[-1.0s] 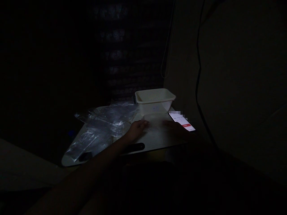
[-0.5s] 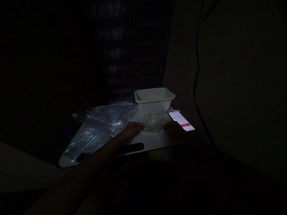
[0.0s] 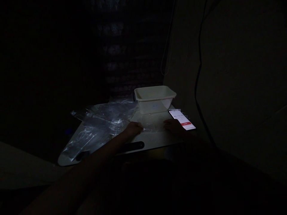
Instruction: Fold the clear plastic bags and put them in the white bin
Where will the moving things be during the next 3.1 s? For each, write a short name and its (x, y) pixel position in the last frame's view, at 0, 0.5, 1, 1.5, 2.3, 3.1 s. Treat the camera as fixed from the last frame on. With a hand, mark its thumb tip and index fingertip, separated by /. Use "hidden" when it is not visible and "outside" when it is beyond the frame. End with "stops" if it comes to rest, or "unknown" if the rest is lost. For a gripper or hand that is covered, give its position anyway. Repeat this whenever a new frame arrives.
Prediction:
left hand: (143, 130)/(142, 131) (140, 133)/(140, 129) (148, 132)/(145, 124) (150, 127)/(146, 119) (151, 130)/(143, 121) unknown
right hand: (165, 126)/(163, 123) (165, 126)/(163, 122) (165, 125)/(163, 122) (155, 122)/(151, 118) (156, 127)/(153, 122) (156, 128)/(154, 122)

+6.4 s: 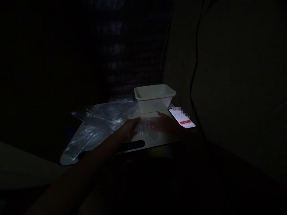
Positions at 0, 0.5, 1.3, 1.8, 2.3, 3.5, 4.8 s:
left hand: (140, 118)/(142, 121) (139, 122)/(139, 123) (138, 125)/(138, 121) (137, 122)/(139, 122) (143, 131)/(141, 123) stops

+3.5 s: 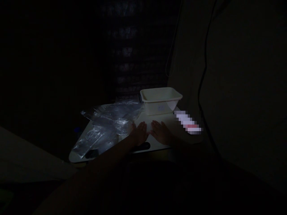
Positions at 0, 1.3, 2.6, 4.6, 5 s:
clear plastic bag: (152, 130) (153, 129) (155, 127) (151, 122) (154, 126)
left hand: (149, 133)/(147, 126) (149, 132)/(147, 125) (149, 134)/(146, 126) (146, 121)/(147, 119) (142, 121)/(146, 121)
right hand: (150, 132)/(150, 125) (152, 126)/(152, 119) (161, 121)/(160, 121) unknown

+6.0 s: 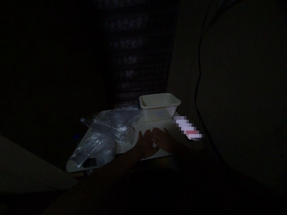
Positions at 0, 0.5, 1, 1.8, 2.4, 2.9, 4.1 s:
clear plastic bag: (153, 139) (153, 139) (151, 134) (150, 130) (153, 122) (158, 98) (162, 108)
right hand: (153, 140)/(151, 132) (152, 140)/(151, 133) (155, 130)/(154, 130) (152, 127)/(156, 129) (155, 119)/(159, 122) (162, 98)/(163, 101) (164, 109)/(168, 111)

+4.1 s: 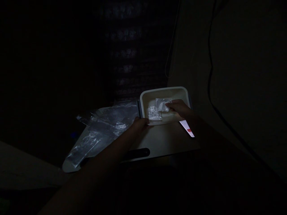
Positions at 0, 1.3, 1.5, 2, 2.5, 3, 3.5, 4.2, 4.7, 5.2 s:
clear plastic bag: (163, 105) (158, 112) (157, 113) (157, 113) (157, 113) hidden hidden hidden hidden hidden
left hand: (149, 123)/(146, 118) (149, 125)/(148, 120) (150, 124)/(149, 120) (150, 124)/(150, 121) (150, 122)/(148, 118) (146, 109)/(144, 107) (130, 112)/(131, 109) (125, 122)/(125, 121) (125, 121)/(125, 122) (125, 119)/(124, 114)

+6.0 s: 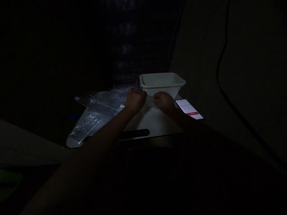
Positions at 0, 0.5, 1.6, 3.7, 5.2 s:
clear plastic bag: (146, 106) (155, 105) (157, 104) (157, 119) (158, 121)
left hand: (145, 96)/(145, 97) (146, 98)/(146, 97) (147, 90)/(146, 89) (148, 110)/(149, 108) (162, 120)/(156, 111)
right hand: (156, 98)/(152, 98) (166, 98)/(163, 98) (172, 92)/(173, 92) (170, 112)/(169, 114) unknown

